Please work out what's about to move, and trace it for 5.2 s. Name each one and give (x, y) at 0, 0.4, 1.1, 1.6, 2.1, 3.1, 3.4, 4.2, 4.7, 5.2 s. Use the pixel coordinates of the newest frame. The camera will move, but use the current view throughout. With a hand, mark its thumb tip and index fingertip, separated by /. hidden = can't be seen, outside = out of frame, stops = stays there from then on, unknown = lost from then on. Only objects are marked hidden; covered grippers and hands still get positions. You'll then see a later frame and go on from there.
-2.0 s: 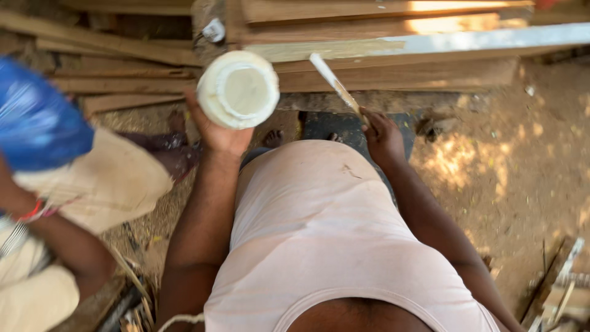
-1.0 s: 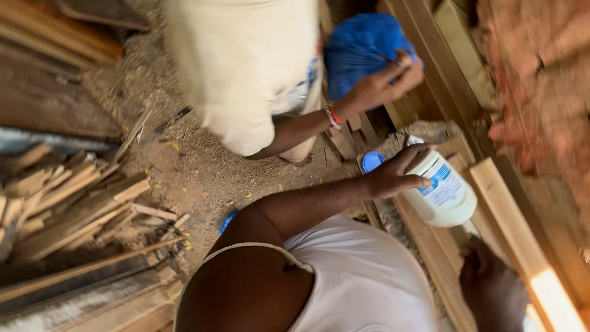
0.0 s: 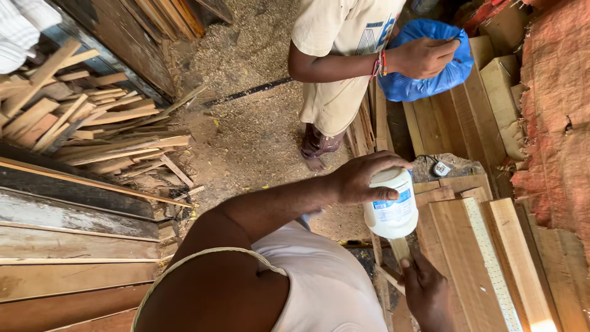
white plastic glue jar: (390, 200) (391, 194) (371, 177) (414, 197) (403, 215) (417, 240) (412, 198) (434, 167) (402, 154) (408, 144)
flat wooden glue spreader stick: (399, 245) (398, 250) (375, 236) (384, 292) outside outside (424, 320) (432, 213) (389, 203) (416, 219)
left hand: (396, 197)/(410, 165) (389, 174)/(400, 145) (372, 171)/(396, 136) (421, 157)/(430, 175) (412, 187)/(419, 206) (441, 201)/(451, 235) (424, 153)/(445, 182) (421, 147)/(433, 127) (412, 135)/(417, 131) (407, 99)/(418, 119)
right hand: (406, 263)/(410, 248) (413, 260)/(418, 253) (379, 251)/(373, 244) (374, 327)/(366, 315) outside outside outside (432, 226)/(440, 215) (396, 221)/(394, 214) (416, 260)/(411, 253)

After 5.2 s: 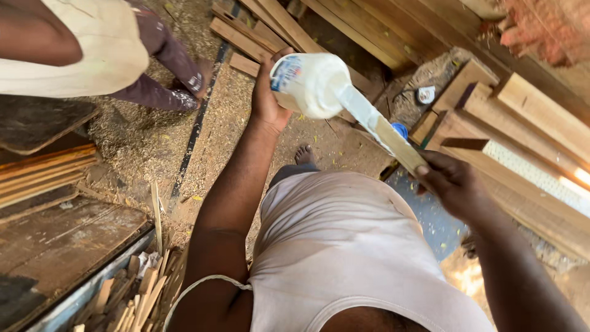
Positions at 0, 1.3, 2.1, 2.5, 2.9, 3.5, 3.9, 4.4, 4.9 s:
white plastic glue jar: (310, 85) (304, 97) (341, 93) (347, 97) (362, 105) (367, 110) (369, 113) (388, 126) (351, 116)
flat wooden glue spreader stick: (385, 133) (518, 214) (547, 199) (464, 180) (503, 223) (524, 188) (464, 179) (463, 174) (518, 141)
left hand: (261, 56)/(292, 53) (287, 74)/(319, 79) (326, 66)/(354, 71) (338, 70)/(360, 75) (351, 72)/(379, 76) (352, 87)/(377, 85) (352, 90)/(378, 89) (360, 89)/(395, 98) (315, 67)/(366, 73)
right hand: (419, 169)/(411, 163) (490, 239)/(508, 234) (531, 226)/(526, 216) (445, 204)/(440, 201) (480, 251)/(480, 240) (514, 231)/(521, 218) (462, 228)/(468, 215) (471, 218)/(478, 207) (513, 201)/(509, 185)

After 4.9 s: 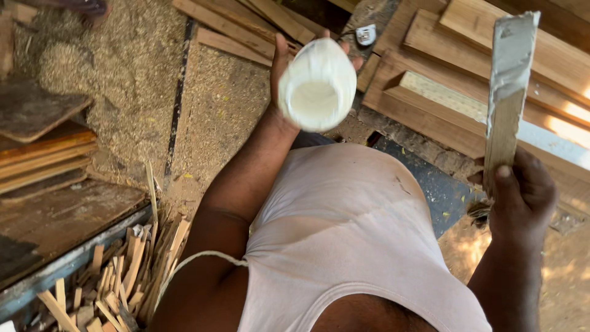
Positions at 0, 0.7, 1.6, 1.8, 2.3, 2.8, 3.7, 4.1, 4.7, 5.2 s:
white plastic glue jar: (317, 85) (235, 27) (218, 9) (229, 6) (276, 28) (300, 27) (288, 55) (218, 30) (180, 23) (234, 19)
flat wooden glue spreader stick: (507, 101) (290, 84) (286, 46) (351, 57) (452, 154) (467, 156) (475, 114) (480, 85) (280, 89) (260, 57)
left hand: (275, 34)/(327, 35) outside outside outside outside outside (262, 9)/(305, 5) outside outside outside
right hand: (502, 169)/(498, 152) (339, 118)/(339, 94) (329, 80)/(327, 67) (382, 111)/(383, 97) (442, 196)/(427, 175) (448, 191)/(465, 184) (530, 195)/(535, 190) (463, 135)/(466, 115) (351, 101)/(335, 73) (287, 63)/(285, 46)

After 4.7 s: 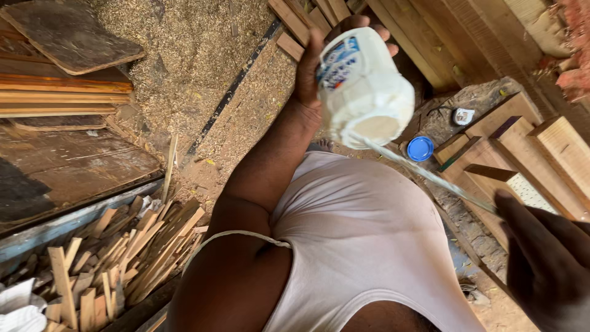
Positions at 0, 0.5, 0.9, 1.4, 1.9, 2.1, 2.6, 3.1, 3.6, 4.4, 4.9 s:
white plastic glue jar: (365, 88) (399, 92) (412, 82) (457, 109) (483, 130) (482, 136) (470, 129) (448, 118) (436, 130) (428, 128) (437, 114)
flat wooden glue spreader stick: (426, 175) (432, 150) (475, 149) (535, 243) (507, 264) (514, 262) (517, 249) (545, 263) (558, 231) (471, 197) (473, 171)
left hand: (311, 34)/(365, 29) (355, 54)/(384, 36) (365, 36)/(395, 31) (437, 63)/(474, 84) (481, 91)/(500, 109) (484, 96)/(499, 113) (464, 93)/(483, 105) (434, 79)/(468, 93) (426, 64)/(484, 85) (411, 71)/(446, 73) (408, 70)/(429, 56)
right hand: (504, 222)/(503, 197) (464, 171)/(464, 153) (499, 205)/(511, 191) (511, 285)/(495, 251) (487, 281)/(483, 268) (483, 279)/(500, 280) (490, 276)/(504, 269) (509, 279)/(520, 277) (555, 277)/(535, 261) (530, 235)/(521, 217) (502, 199)/(504, 178)

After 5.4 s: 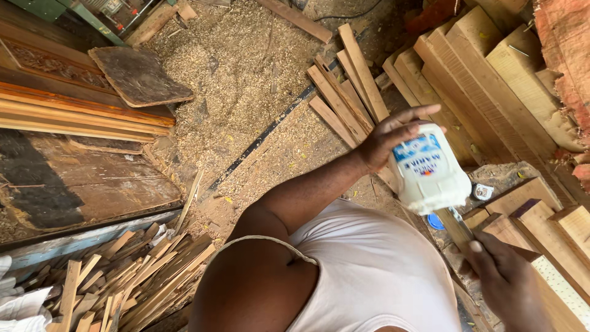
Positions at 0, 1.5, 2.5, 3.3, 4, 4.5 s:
white plastic glue jar: (429, 168) (483, 191) (469, 154) (438, 133) (428, 158) (458, 161)
flat wooden glue spreader stick: (454, 227) (477, 285) (505, 290) (517, 214) (486, 204) (495, 212)
left hand: (416, 127)/(435, 106) (479, 151)/(502, 173) (447, 118)/(493, 137) (402, 114)/(432, 98) (410, 110)/(430, 120) (438, 130)/(459, 118)
right hand: (476, 249)/(467, 249) (460, 309)/(454, 298) outside (552, 269)/(551, 257) (524, 237)/(526, 224) (507, 234)/(508, 221)

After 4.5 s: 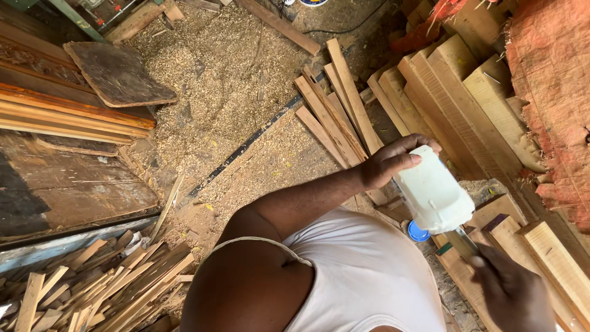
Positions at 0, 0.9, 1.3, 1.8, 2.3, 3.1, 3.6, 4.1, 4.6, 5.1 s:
white plastic glue jar: (433, 189) (428, 182) (447, 184) (444, 189) (453, 164) (431, 162) (424, 159) (415, 155) (418, 159) (408, 154)
flat wooden glue spreader stick: (466, 240) (482, 235) (472, 227) (448, 247) (462, 263) (468, 299) (443, 269) (475, 282) (522, 316) (497, 245)
left hand: (415, 158)/(434, 147) (416, 161)/(425, 140) (432, 156)/(441, 143) (436, 166)/(463, 145) (431, 124)/(455, 136) (418, 131)/(437, 146) (412, 128)/(435, 142) (400, 126)/(423, 138) (412, 124)/(438, 138) (400, 109)/(438, 123)
right hand: (477, 262)/(478, 249) (498, 264)/(510, 241) (484, 247)/(484, 227) (444, 269)/(445, 241) (455, 312)/(450, 295) (436, 328)/(456, 327) (434, 303)/(442, 295) (451, 305)/(461, 299) (490, 330)/(503, 330) (486, 297)/(484, 284)

